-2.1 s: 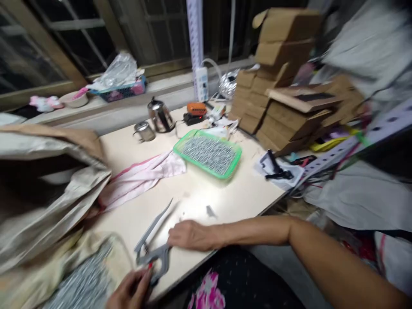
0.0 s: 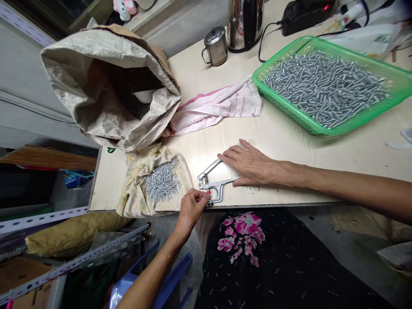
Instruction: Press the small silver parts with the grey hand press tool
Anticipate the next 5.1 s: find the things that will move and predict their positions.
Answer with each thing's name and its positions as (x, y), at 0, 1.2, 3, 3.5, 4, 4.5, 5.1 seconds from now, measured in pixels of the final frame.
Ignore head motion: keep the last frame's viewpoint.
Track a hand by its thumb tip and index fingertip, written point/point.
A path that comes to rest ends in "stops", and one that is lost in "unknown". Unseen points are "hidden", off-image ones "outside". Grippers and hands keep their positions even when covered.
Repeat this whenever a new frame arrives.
grey hand press tool: (216, 185) (217, 175) (218, 185) stops
small silver part: hidden hidden hidden hidden (194, 188) (206, 197) (209, 196)
left hand: (208, 195)/(207, 201) (237, 171)/(234, 174) (178, 188)/(181, 184) (177, 187)/(177, 190) (189, 191)/(192, 187) (209, 197)/(205, 198) (214, 194)/(209, 199)
right hand: (233, 183)/(219, 160) (238, 168)/(241, 171) unknown

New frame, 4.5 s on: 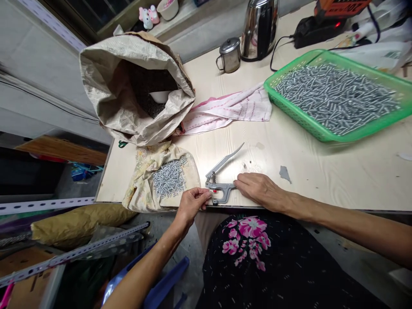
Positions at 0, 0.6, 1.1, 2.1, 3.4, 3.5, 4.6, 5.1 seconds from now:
grey hand press tool: (223, 186) (222, 184) (222, 185) (223, 183) (222, 164) (221, 165) (222, 177) (223, 176)
left hand: (216, 193)/(211, 196) (220, 192)/(214, 197) (222, 194)/(215, 198) (219, 190)/(215, 184) (241, 161)/(234, 165) (240, 161)/(235, 163) (259, 191)/(250, 174) (258, 193)/(252, 175)
right hand: (241, 185)/(241, 191) (240, 181)/(241, 189) (240, 186)/(228, 158) (239, 181)/(230, 166) (239, 160)/(244, 162) (240, 160)/(243, 160) (211, 187)/(211, 188) (204, 178)/(201, 180)

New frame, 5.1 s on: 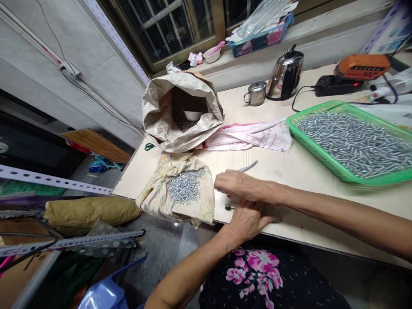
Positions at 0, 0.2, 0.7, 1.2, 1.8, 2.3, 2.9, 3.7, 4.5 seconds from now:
left hand: (274, 219)/(269, 199) (228, 191)/(230, 186) (203, 175)/(204, 177) (209, 177)/(210, 179) (228, 199)/(228, 202) (232, 203)/(228, 208) (235, 203)/(228, 208) (251, 199)/(257, 179) (260, 191)/(255, 190)
right hand: (224, 190)/(220, 192) (277, 146)/(267, 141) (273, 183)/(266, 181) (254, 192)/(256, 199) (257, 196)/(255, 202) (253, 196)/(256, 202) (258, 202)/(246, 174) (264, 204)/(256, 179) (261, 187)/(264, 189)

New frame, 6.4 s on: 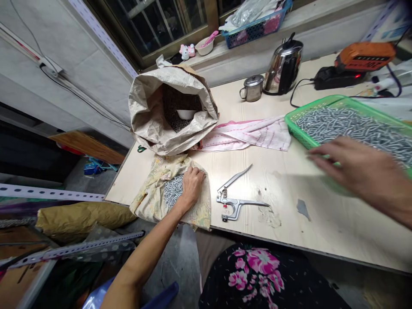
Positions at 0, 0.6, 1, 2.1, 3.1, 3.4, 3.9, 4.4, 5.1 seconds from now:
grey hand press tool: (234, 203) (233, 202) (233, 204) (232, 206) (233, 208) (232, 206) (234, 199) (229, 184) (231, 186)
small silver part: hidden (222, 203) (226, 211) (227, 216) (226, 218) hidden hidden hidden hidden
left hand: (204, 175)/(203, 177) (222, 205)/(221, 207) (227, 210)/(224, 215) (233, 214)/(225, 220) (232, 217)/(225, 221) (229, 214)/(226, 217) (253, 208)/(257, 185) (250, 184)/(247, 178) (253, 193)/(255, 180)

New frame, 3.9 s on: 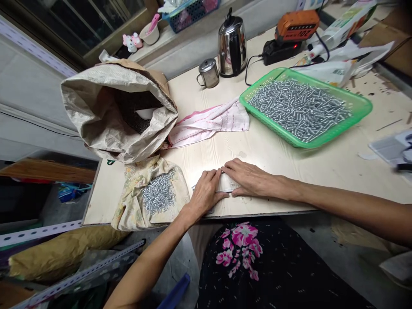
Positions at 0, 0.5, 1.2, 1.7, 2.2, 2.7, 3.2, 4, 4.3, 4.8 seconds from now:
grey hand press tool: (211, 188) (205, 175) (207, 176) (207, 179) (207, 181) (207, 180) (206, 179) (209, 183) stops
left hand: (226, 193)/(225, 171) (220, 171)/(218, 166) (224, 179)/(222, 166) (240, 195)/(234, 178) (248, 210)/(245, 203) (169, 180)/(168, 180) (171, 180)/(175, 181) (199, 188)/(199, 190) (200, 190)/(201, 193) (204, 188)/(202, 193)
right hand: (231, 193)/(224, 174) (220, 167)/(222, 165) (219, 162)/(219, 156) (204, 167)/(204, 168) (195, 190)/(198, 193) (263, 116)/(258, 111) (217, 178)/(219, 179) (222, 177)/(224, 184) stops

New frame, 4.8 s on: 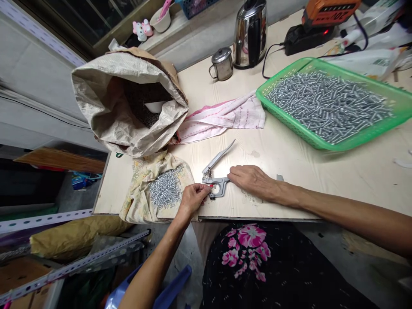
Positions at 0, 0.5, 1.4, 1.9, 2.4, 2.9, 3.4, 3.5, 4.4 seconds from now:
grey hand press tool: (219, 181) (219, 181) (226, 181) (226, 182) (227, 185) stops
small silver part: (211, 190) (212, 190) (219, 190) (220, 192) (222, 194) (223, 195) (224, 196) (224, 196) hidden
left hand: (213, 187)/(210, 192) (212, 188)/(211, 191) (219, 189)/(219, 191) (222, 190)/(219, 194) (226, 191)/(221, 197) (228, 192)/(222, 198) (229, 192)/(222, 198) (229, 192)/(222, 199) (233, 190)/(228, 184)
right hand: (235, 175)/(236, 183) (235, 177)/(234, 182) (246, 177)/(243, 182) (246, 178)/(245, 184) (250, 181)/(246, 187) (246, 191)/(234, 160) (244, 188)/(232, 159) (245, 188)/(233, 159) (245, 185)/(236, 164)

